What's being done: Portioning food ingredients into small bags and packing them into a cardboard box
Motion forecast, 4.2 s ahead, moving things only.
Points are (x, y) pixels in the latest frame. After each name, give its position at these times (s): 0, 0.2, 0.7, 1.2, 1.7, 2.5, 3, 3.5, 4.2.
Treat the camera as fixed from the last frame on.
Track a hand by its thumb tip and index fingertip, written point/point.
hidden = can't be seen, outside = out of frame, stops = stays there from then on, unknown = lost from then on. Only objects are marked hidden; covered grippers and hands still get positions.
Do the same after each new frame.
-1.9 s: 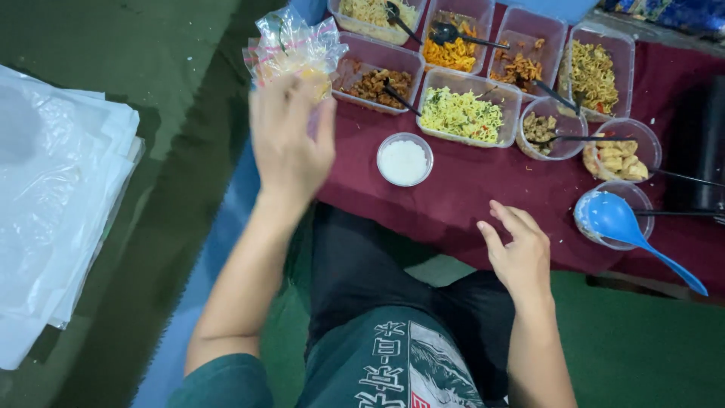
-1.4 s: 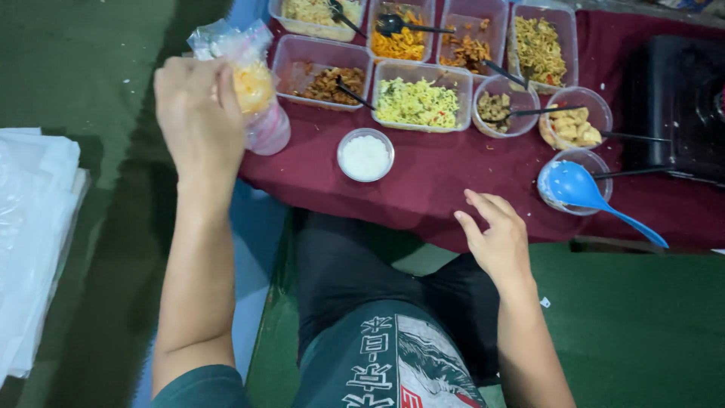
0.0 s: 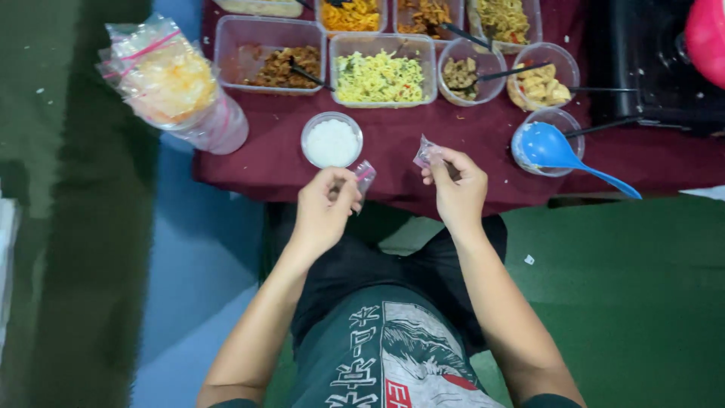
small clear cup of white rice: (332, 142) (332, 142) (332, 142) (330, 143) (303, 140) stops
clear rectangular tub of yellow noodles with greens: (383, 71) (383, 71) (383, 71) (382, 76) (388, 103) (417, 137) stops
small clear zip bag with pink strip: (362, 178) (372, 197) (344, 202) (351, 193) (359, 185) (374, 185) (375, 183) (364, 165) (377, 108)
small crumpled empty clear zip bag: (427, 153) (380, 133) (266, 148) stops
black plastic spork: (589, 129) (589, 129) (589, 129) (589, 129) (589, 129) (589, 129) (584, 130) (640, 112) (453, 141)
left hand: (351, 184)/(354, 182) (363, 201)/(366, 200) (332, 207)/(338, 204) (378, 180)/(376, 175) (354, 185)/(350, 176) (364, 197)/(366, 195) (364, 178)/(366, 177) (351, 167)/(355, 165) (371, 133)/(370, 130)
right hand: (433, 162)/(431, 152) (392, 148)/(391, 128) (343, 144)/(329, 118) (413, 123)/(411, 99) (418, 139)/(415, 133) (533, 159)/(535, 151) (610, 119)/(631, 114) (671, 111)/(669, 103) (439, 133)/(451, 111)

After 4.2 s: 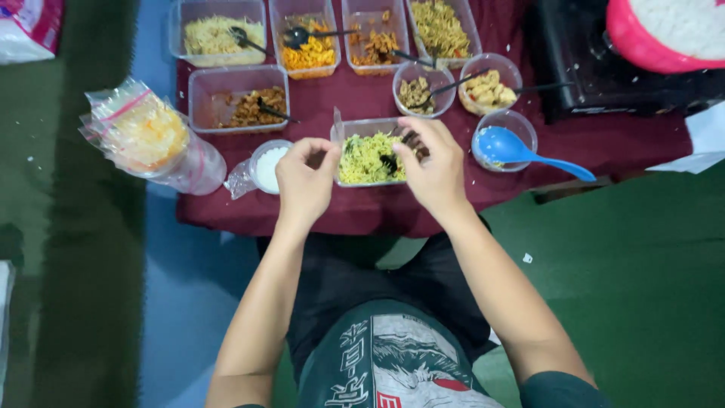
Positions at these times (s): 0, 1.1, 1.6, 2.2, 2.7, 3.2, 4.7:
small clear zip bag with pink strip: (338, 128) (370, 182) (368, 174) (373, 179) (366, 179) (372, 190) (341, 159)
left hand: (336, 151)/(335, 149) (362, 184)/(368, 183) (364, 167)/(369, 165) (370, 195)/(372, 193) (364, 186)/(362, 184) (362, 193)/(361, 192) (343, 165)/(336, 162)
right hand: (394, 141)/(400, 121) (378, 180)/(375, 178) (360, 195)/(377, 155) (377, 184)/(381, 177) (374, 191)/(376, 183) (378, 182)/(380, 173) (407, 147)/(403, 146)

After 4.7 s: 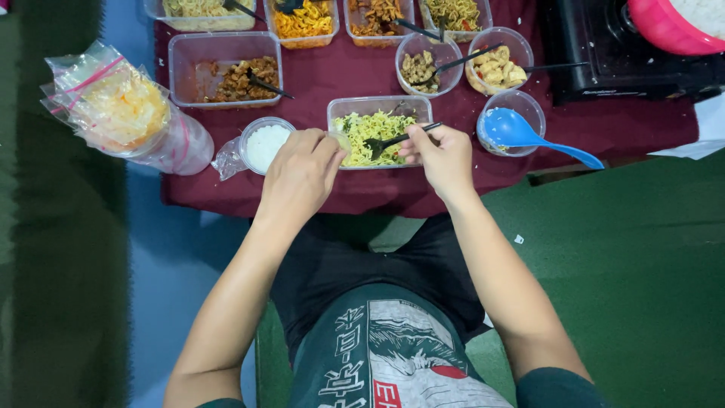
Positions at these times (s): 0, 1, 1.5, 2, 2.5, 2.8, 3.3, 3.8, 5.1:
small clear zip bag with pink strip: (341, 143) (357, 139) hidden hidden hidden hidden (351, 133) (349, 135) hidden
black plastic spork: (402, 138) (433, 110) (405, 114) (385, 124) (389, 121) (395, 131) (418, 111) (407, 124) (382, 124)
left hand: (343, 150)/(335, 146) (357, 139)/(349, 138) (371, 147)/(368, 143) (362, 145)/(360, 144) (356, 145)/(358, 142) (359, 144)/(362, 140) (353, 145)/(348, 144) (348, 140)/(343, 136) (357, 146)/(360, 144)
right hand: (411, 131)/(406, 129) (455, 99)/(443, 98) (403, 102)/(401, 105) (380, 121)/(373, 119) (390, 119)/(384, 116) (393, 128)/(388, 125) (425, 99)/(421, 103) (416, 120)/(412, 116) (376, 117)/(374, 121)

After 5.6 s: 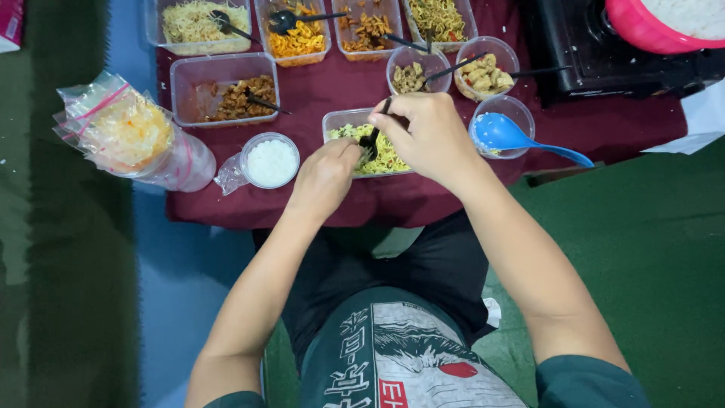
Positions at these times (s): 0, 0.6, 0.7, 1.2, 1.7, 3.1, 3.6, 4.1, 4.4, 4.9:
black plastic spork: (376, 128) (373, 131) (375, 127) (402, 108) (410, 109) (406, 121) (401, 132) (428, 107) (421, 91) (403, 118)
left hand: (353, 153)/(357, 153) (356, 154)/(361, 153) (354, 150)/(358, 148) (353, 149)/(354, 151) (348, 147)/(354, 149) (348, 145)/(355, 140) (338, 143)/(339, 142) (350, 145)/(347, 145) (353, 146)/(351, 147) (358, 148)/(353, 144)
right hand: (372, 118)/(372, 121) (371, 128)/(365, 126) (375, 125)/(369, 122) (404, 95)/(397, 99) (425, 102)/(416, 101) (410, 110)/(406, 110) (414, 122)/(410, 121) (453, 99)/(445, 96) (454, 83)/(441, 80) (416, 111)/(410, 112)

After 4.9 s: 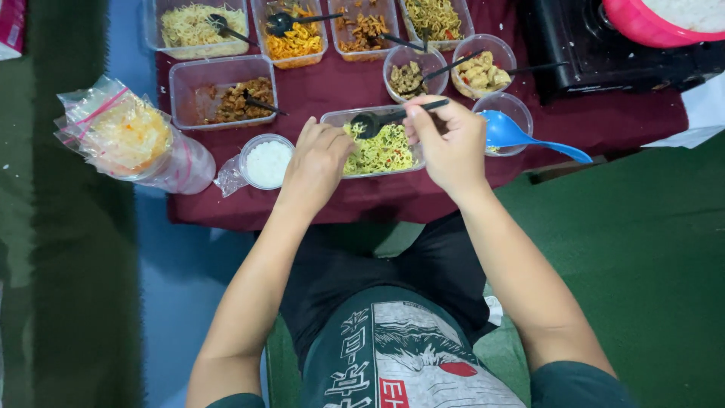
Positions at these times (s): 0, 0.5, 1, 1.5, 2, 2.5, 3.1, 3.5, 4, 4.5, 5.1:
small clear zip bag with pink strip: (353, 141) (352, 150) (351, 159) (357, 161) (360, 154) (355, 149) (357, 150) (349, 144) (351, 142) (362, 146) (368, 149)
black plastic spork: (399, 116) (370, 120) (379, 117) (378, 125) (369, 134) (370, 135) (378, 132) (415, 114) (414, 136) stops
left hand: (356, 147)/(351, 143) (360, 155)/(360, 151) (365, 161)/(360, 150) (381, 178)/(353, 148) (369, 161)/(351, 135) (355, 153)/(340, 128) (355, 153)/(358, 123) (344, 140)/(343, 121) (338, 135)/(334, 111) (345, 140)/(343, 117) (349, 137)/(364, 136)
right hand: (412, 108)/(406, 109) (373, 112)/(367, 115) (385, 106)/(379, 113) (384, 112)/(379, 117) (368, 124)/(366, 131) (374, 135)/(368, 138) (381, 126)/(373, 128) (425, 103)/(420, 99) (442, 137)/(484, 107) (377, 136)/(375, 130) (384, 138)/(382, 133)

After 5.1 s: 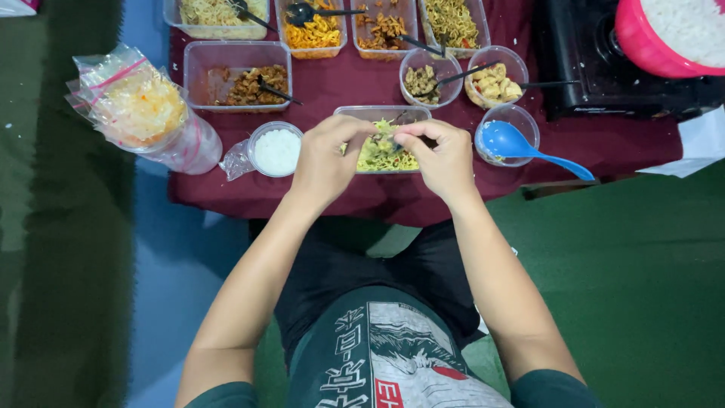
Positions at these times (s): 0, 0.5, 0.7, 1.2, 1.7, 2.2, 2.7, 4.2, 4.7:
small clear zip bag with pink strip: (383, 144) (385, 145) (386, 145) (382, 154) (388, 154) (389, 155) (386, 151) (375, 202) (383, 195)
left hand: (366, 130)/(381, 131) (380, 145)/(386, 131) (378, 148)/(383, 138) (379, 141)/(381, 140) (385, 153)/(386, 142) (375, 164)/(379, 158) (378, 156)/(386, 151) (375, 191)/(375, 186) (380, 193)/(372, 177)
right hand: (399, 135)/(397, 130) (398, 138)/(398, 135) (398, 139)/(397, 134) (388, 147)/(389, 143) (392, 147)/(394, 142) (393, 145)/(392, 141) (383, 155)/(386, 136) (379, 193)/(381, 196) (397, 179)/(399, 175)

